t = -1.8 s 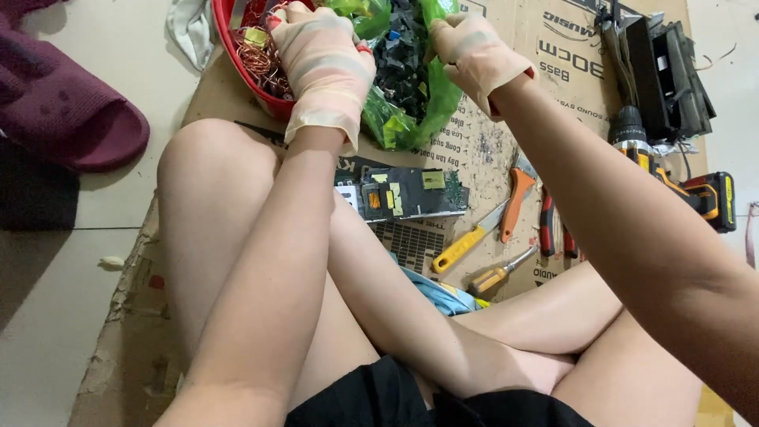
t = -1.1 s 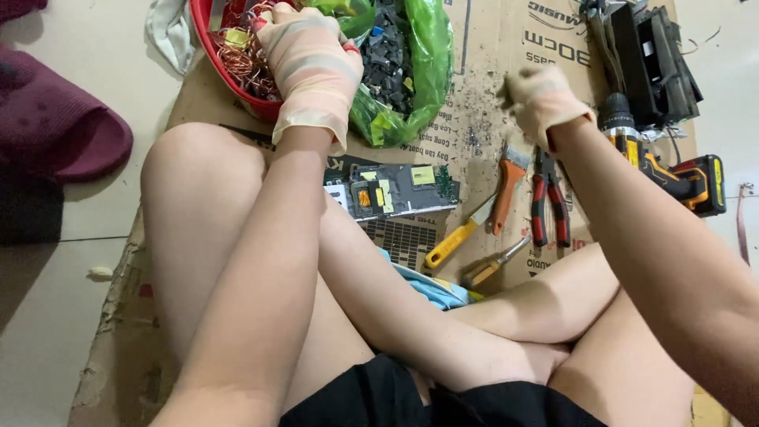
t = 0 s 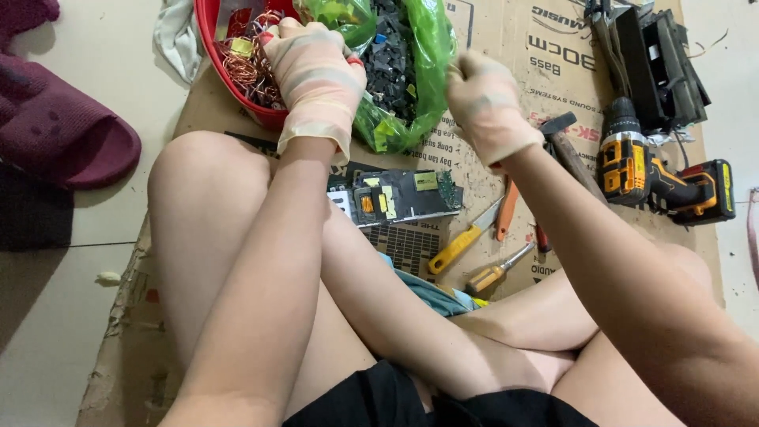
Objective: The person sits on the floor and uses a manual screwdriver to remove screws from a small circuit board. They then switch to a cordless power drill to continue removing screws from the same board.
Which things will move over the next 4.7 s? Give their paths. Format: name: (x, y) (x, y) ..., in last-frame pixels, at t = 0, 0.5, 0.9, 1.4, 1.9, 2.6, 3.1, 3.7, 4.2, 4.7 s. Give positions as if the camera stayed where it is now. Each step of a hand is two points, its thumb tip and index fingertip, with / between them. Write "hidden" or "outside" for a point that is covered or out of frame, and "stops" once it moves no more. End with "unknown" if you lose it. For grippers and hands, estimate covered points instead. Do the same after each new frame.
left hand: (346, 54)/(330, 64) (344, 53)/(328, 66) (346, 52)/(329, 64) (346, 48)/(334, 53) (342, 44)/(330, 54) (323, 80)/(313, 89) (347, 55)/(336, 68) (355, 64)/(359, 61) (504, 89)/(500, 37) (473, 161)/(525, 133)
right hand: (457, 72)/(457, 91) (425, 82)/(424, 81) (481, 106)/(489, 115) (466, 126)/(486, 153) (467, 115)/(485, 130) (423, 44)/(418, 76) (496, 71)/(500, 91) (477, 47)/(473, 53) (527, 53)/(488, 89) (633, 76)/(564, 52)

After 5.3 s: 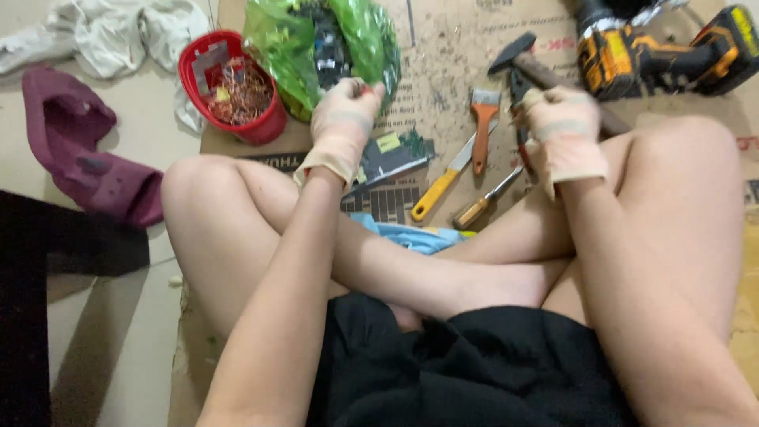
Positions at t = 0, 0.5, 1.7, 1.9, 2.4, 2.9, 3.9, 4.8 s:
green circuit board with black cover: (382, 159) (369, 158) (372, 156) (372, 156) (372, 156) (372, 156) (385, 144) (423, 161)
screwdriver with amber handle: (486, 199) (486, 199) (486, 199) (486, 199) (486, 189) (486, 178) (490, 110) (504, 89)
paintbrush with orange handle: (484, 122) (484, 122) (503, 58) (551, 50) (544, 64) (540, 98) stops
knife with yellow handle: (445, 180) (445, 180) (462, 154) (460, 149) (500, 109) (568, 80) stops
left hand: (374, 85)/(367, 91) (397, 174)/(363, 121) (432, 203)/(414, 199) (448, 185)/(440, 190) (526, 126)/(517, 116) (474, 192)/(461, 190) (399, 168)/(353, 108) (422, 183)/(407, 149)
right hand: (529, 100)/(526, 109) (464, 187)/(468, 182) (543, 74)/(551, 102) (584, 59)/(632, 70) (559, 60)/(570, 67) (504, 82)/(539, 41) (486, 96)/(472, 122) (499, 78)/(476, 102)

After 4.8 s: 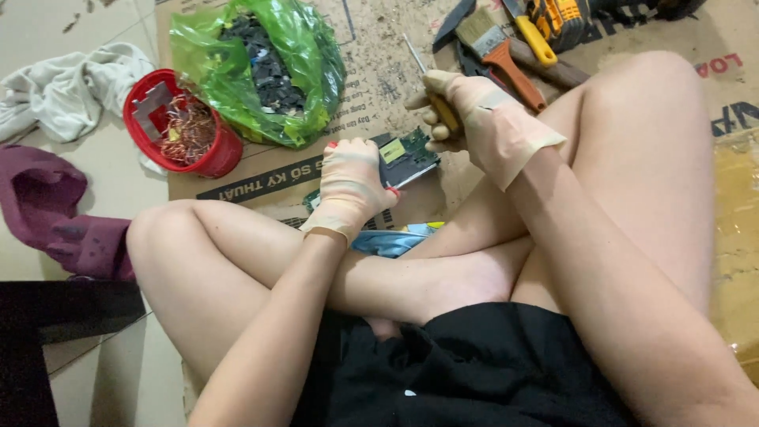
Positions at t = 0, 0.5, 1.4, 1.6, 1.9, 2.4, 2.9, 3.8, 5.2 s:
green circuit board with black cover: (382, 170) (367, 186) (356, 202) (361, 201) (362, 205) (352, 196) (355, 199) stops
screwdriver with amber handle: (433, 85) (444, 151) (451, 180) (445, 185) (444, 191) (430, 185) (437, 189) (432, 192) (430, 189)
left hand: (393, 189)/(369, 158) (407, 207)/(370, 147) (414, 202)/(383, 168) (417, 207)/(384, 168) (419, 214)/(383, 165) (402, 206)/(367, 155) (404, 207)/(370, 162) (399, 216)/(373, 169) (399, 218)/(370, 167)
right hand: (431, 72)/(415, 101) (434, 140)/(439, 153) (469, 189)/(479, 198) (464, 187)/(480, 200) (463, 182)/(485, 196) (445, 187)/(455, 208) (453, 189)/(463, 211) (457, 218)/(470, 216) (438, 198)/(456, 216)

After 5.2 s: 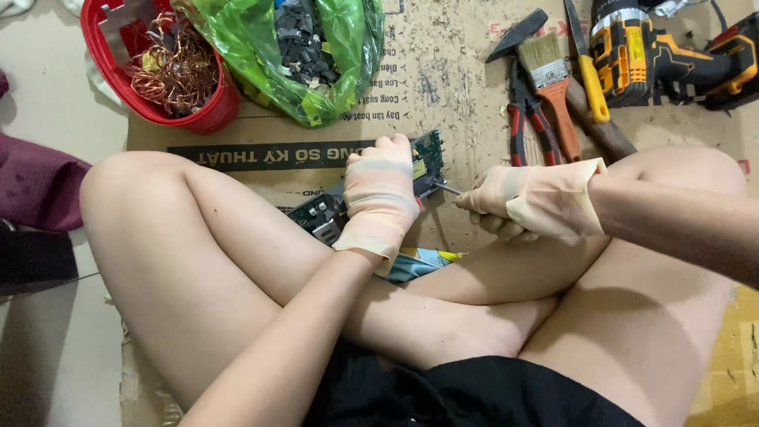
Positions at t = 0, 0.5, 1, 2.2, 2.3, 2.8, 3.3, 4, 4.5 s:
green circuit board with black cover: (372, 190) (370, 188) (371, 187) (377, 177) (379, 179) (388, 182) (404, 177) (411, 169) (412, 164)
screwdriver with amber handle: (465, 196) (472, 188) (446, 198) (436, 182) (439, 182) (438, 179) (453, 159) (448, 157) (501, 144)
left hand: (411, 212)/(392, 147) (407, 209)/(388, 147) (399, 205)/(387, 148) (391, 173)/(386, 128) (393, 174)/(391, 129) (421, 186)/(401, 126) (421, 187)/(415, 121) (423, 180)/(407, 114) (427, 184)/(403, 100)
right hand: (465, 204)/(481, 228) (484, 186)/(491, 192) (441, 194)/(444, 212) (426, 211)/(427, 205) (423, 209)/(426, 203) (425, 188)/(429, 185) (466, 116)/(469, 120) (441, 154)/(444, 162) (485, 150)/(464, 160)

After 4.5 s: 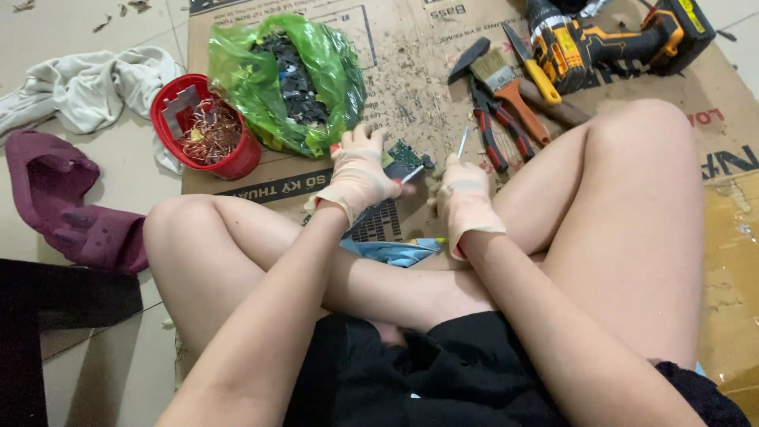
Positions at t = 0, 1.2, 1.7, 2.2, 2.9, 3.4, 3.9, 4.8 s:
green circuit board with black cover: (379, 178) (354, 202) (354, 202) (384, 180) (385, 179) (386, 178) (377, 181) (367, 190)
screwdriver with amber handle: (459, 157) (436, 176) (445, 177) (465, 160) (446, 120) (497, 125) (479, 135) (413, 198)
left hand: (408, 202)/(380, 138) (170, 96)/(166, 90) (268, 124)/(266, 127) (435, 173)/(402, 124) (383, 87)/(378, 77) (426, 166)/(381, 143) (389, 176)/(382, 166) (394, 197)/(367, 168)
right hand: (443, 162)/(436, 177) (440, 163)/(423, 177) (441, 164)/(428, 185) (461, 160)/(457, 176) (443, 114)/(429, 140) (493, 123)/(478, 145) (477, 137)/(466, 156) (407, 198)/(415, 210)

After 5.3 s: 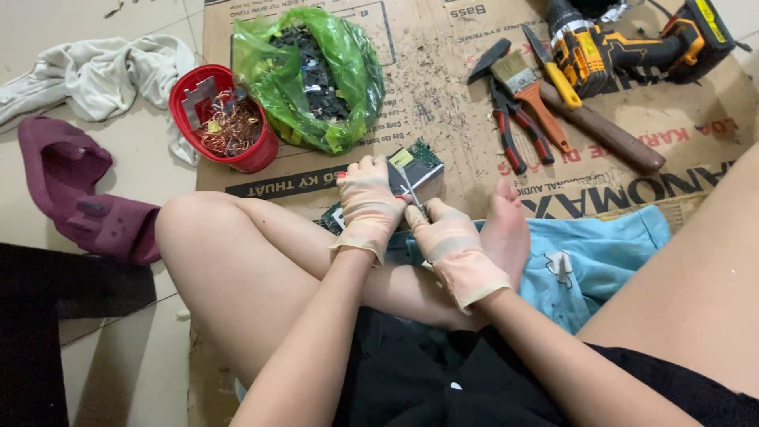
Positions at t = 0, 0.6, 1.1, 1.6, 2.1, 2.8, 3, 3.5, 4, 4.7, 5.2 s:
green circuit board with black cover: (384, 187) (427, 198) (427, 198) (427, 198) (427, 198) (396, 179) (400, 184) (393, 178) (383, 180) (373, 191) (376, 189)
screwdriver with amber handle: (415, 199) (607, 132) (686, 179) (611, 121) (585, 88) (477, 190) (473, 191) (474, 205) (473, 203) (466, 206) (479, 227)
light blue printed cloth: (575, 261) (572, 282) (577, 285) (547, 279) (540, 266) (502, 269) stops
left hand: (407, 197)/(381, 164) (525, 234)/(520, 219) (562, 161)/(564, 139) (463, 190)/(529, 177) (495, 186)/(557, 203) (425, 212)/(379, 169) (419, 213)/(389, 174) (433, 223)/(417, 174) (447, 221)/(424, 178) (438, 223)/(422, 188) (437, 226)/(423, 188)
right hand: (408, 208)/(414, 219) (589, 138)/(576, 151) (672, 171)/(659, 180) (602, 119)/(579, 137) (574, 76)/(546, 100) (472, 201)/(477, 203) (472, 202)/(474, 211) (478, 209)/(481, 231) (473, 196)/(486, 225) (488, 217)/(489, 216) (505, 279)/(511, 258)

